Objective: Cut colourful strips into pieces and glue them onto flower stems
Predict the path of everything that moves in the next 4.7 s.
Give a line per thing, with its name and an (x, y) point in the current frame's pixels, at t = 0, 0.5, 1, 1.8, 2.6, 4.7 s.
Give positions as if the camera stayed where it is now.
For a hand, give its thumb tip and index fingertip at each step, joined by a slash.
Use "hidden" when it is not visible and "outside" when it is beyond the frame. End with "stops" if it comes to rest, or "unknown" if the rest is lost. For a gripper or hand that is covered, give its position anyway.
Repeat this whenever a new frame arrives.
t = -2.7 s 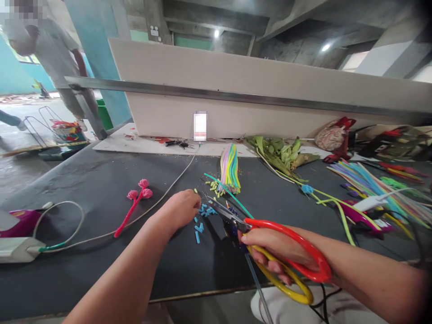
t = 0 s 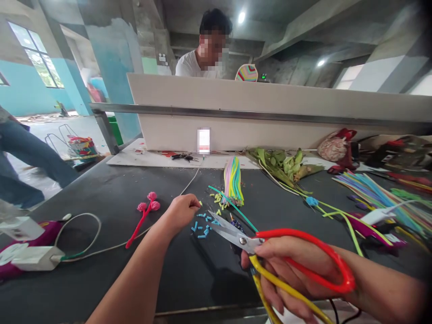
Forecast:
red and yellow scissors: (270, 254) (295, 233) (291, 226) (286, 218) stops
blue hot glue gun: (238, 229) (238, 229) (238, 229) (238, 229) (238, 229) (240, 207)
blue pipe-cleaner flower stem: hidden hidden (182, 225) (190, 218) (192, 212) (196, 212)
left hand: (195, 210)/(200, 211) (198, 208)/(201, 207) (200, 200)/(199, 201) (199, 203)/(197, 206) (203, 192)/(202, 192) (202, 188)/(199, 192)
right hand: (257, 250)/(243, 268) (270, 229)/(281, 245) unknown

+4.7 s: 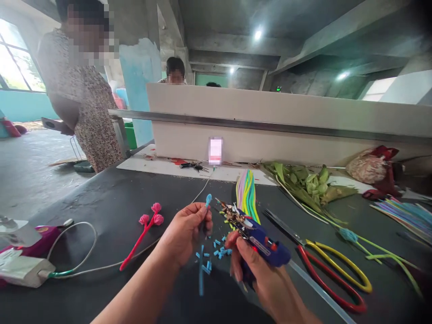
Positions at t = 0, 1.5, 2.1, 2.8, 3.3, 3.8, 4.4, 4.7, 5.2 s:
blue hot glue gun: (258, 238) (253, 243) (263, 235) (259, 211) (216, 230) (213, 233) (251, 198) (248, 198) (247, 200)
blue pipe-cleaner flower stem: (203, 238) (205, 234) (204, 239) (186, 235) (178, 227) (180, 230) (204, 241) stops
left hand: (212, 209)/(208, 212) (211, 208)/(209, 214) (210, 207)/(207, 212) (190, 198)/(188, 201) (178, 193)/(176, 195) (184, 194)/(182, 198) (213, 208)/(209, 213) (215, 208)/(210, 213) (216, 211)/(211, 215)
right hand: (241, 237)/(230, 251) (232, 241)/(229, 264) (244, 232)/(233, 242) (241, 220)/(242, 214) (220, 239)/(220, 240) (217, 240)/(220, 242) (226, 204)/(230, 201) (224, 203)/(228, 202) (223, 204)/(226, 204)

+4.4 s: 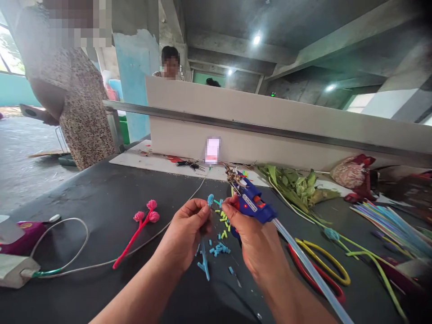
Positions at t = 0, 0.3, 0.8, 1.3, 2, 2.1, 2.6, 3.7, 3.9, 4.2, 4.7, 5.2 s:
blue hot glue gun: (250, 197) (247, 197) (246, 199) (245, 200) (243, 200) (243, 199) (252, 200) (262, 242) (259, 251) (254, 250) (253, 247) (251, 245)
blue pipe-cleaner flower stem: (204, 238) (203, 238) (204, 239) (202, 239) (200, 240) (201, 239) (203, 249) (199, 253) (202, 248) (205, 246) (206, 244) (206, 242)
right hand: (227, 203)/(229, 200) (224, 201)/(227, 200) (223, 202)/(225, 203) (223, 202)/(223, 204) (222, 204)/(223, 204) (223, 204)/(223, 205) (230, 201)/(230, 201) (239, 241)/(239, 240) (236, 243)/(235, 242) (232, 247)/(231, 246) (229, 246)/(227, 238) (228, 245)/(224, 236)

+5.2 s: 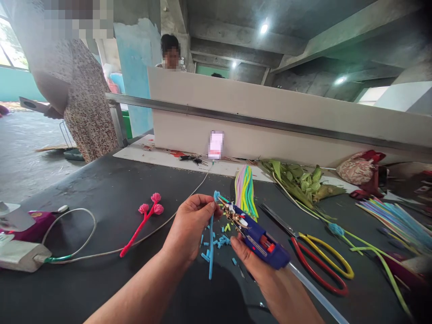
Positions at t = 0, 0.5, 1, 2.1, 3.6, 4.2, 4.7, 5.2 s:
blue hot glue gun: (257, 238) (258, 235) (255, 235) (227, 221) (248, 202) stops
blue pipe-cleaner flower stem: (211, 234) (211, 234) (210, 234) (193, 214) (215, 228) (213, 230) stops
left hand: (219, 202)/(215, 203) (217, 202)/(214, 203) (217, 201)/(213, 203) (186, 183)/(183, 184) (220, 202)/(216, 203) (223, 205)/(220, 207) stops
right hand: (234, 237)/(230, 229) (236, 237)/(231, 231) (234, 239)/(230, 228) (227, 227)/(227, 230) (231, 201)/(227, 203) (228, 204)/(229, 208) stops

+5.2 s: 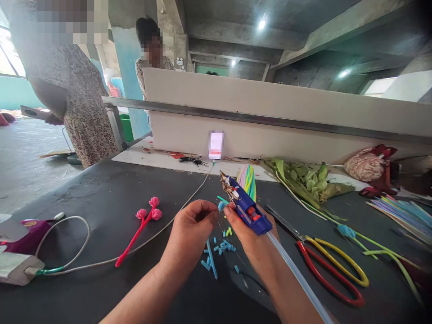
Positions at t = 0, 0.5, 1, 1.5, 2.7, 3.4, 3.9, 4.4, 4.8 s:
blue hot glue gun: (246, 206) (247, 205) (250, 204) (249, 204) (246, 206) (250, 216) (253, 223) (240, 231) (243, 232)
blue pipe-cleaner flower stem: (209, 239) (208, 239) (210, 238) (208, 239) (203, 249) (202, 248) (198, 234) (196, 232) (199, 231)
left hand: (220, 213)/(220, 214) (220, 213)/(219, 215) (223, 214)/(221, 217) (222, 211)/(220, 215) (220, 207)/(220, 218) (220, 209)/(217, 216) (210, 200)/(207, 206) (206, 198)/(203, 201) (207, 198)/(204, 202)

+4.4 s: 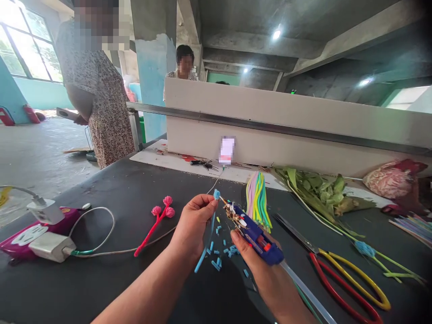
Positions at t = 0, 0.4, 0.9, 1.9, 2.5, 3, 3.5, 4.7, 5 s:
blue hot glue gun: (254, 234) (257, 235) (257, 235) (256, 236) (289, 238) (260, 235) (214, 235) (276, 217) (275, 216)
blue pipe-cleaner flower stem: (211, 231) (214, 231) (214, 231) (215, 235) (210, 238) (197, 227) (187, 216) (222, 246) (231, 252)
left hand: (222, 200)/(218, 203) (222, 201)/(218, 204) (223, 201)/(218, 204) (222, 203)/(220, 206) (223, 206)/(218, 209) (203, 192)/(199, 196) (189, 183)/(184, 185) (238, 214)/(232, 216) (240, 218)/(234, 220)
right hand: (237, 230)/(238, 241) (238, 232)/(241, 242) (237, 232)/(240, 243) (234, 232)/(238, 242) (279, 231)/(269, 244) (245, 241)/(248, 237) (215, 244)/(217, 244) (248, 213)/(250, 215) (250, 215)/(248, 214)

